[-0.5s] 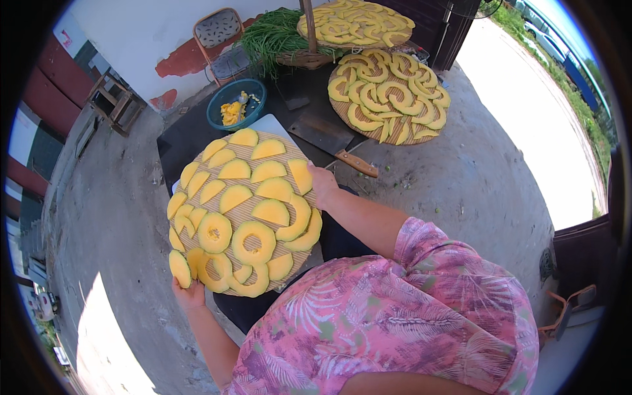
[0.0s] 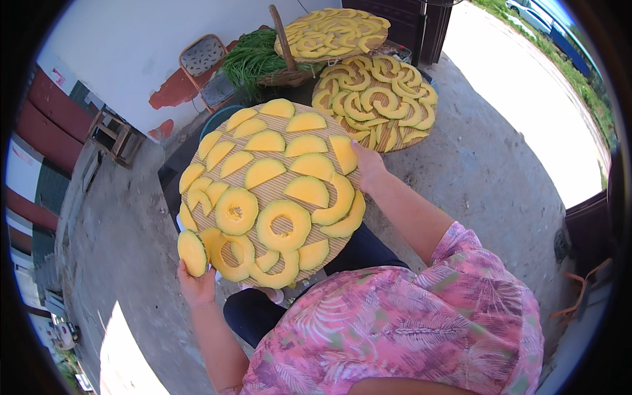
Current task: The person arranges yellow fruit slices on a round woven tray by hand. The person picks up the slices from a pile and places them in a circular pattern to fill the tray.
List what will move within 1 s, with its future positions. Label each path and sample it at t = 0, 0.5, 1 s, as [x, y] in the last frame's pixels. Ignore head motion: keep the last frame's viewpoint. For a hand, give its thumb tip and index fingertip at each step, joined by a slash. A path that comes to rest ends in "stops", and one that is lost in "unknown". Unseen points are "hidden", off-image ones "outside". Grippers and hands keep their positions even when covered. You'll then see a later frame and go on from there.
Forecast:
round woven tray of yellow slices: [273, 191] [358, 144] [376, 129]
round solid yellow slice: [193, 253] [282, 173] [303, 148]
left hand: [180, 262]/[187, 248] [263, 173]/[275, 164] [285, 151]/[293, 147]
right hand: [353, 140]/[345, 149] [441, 122]/[432, 127] [450, 122]/[442, 127]

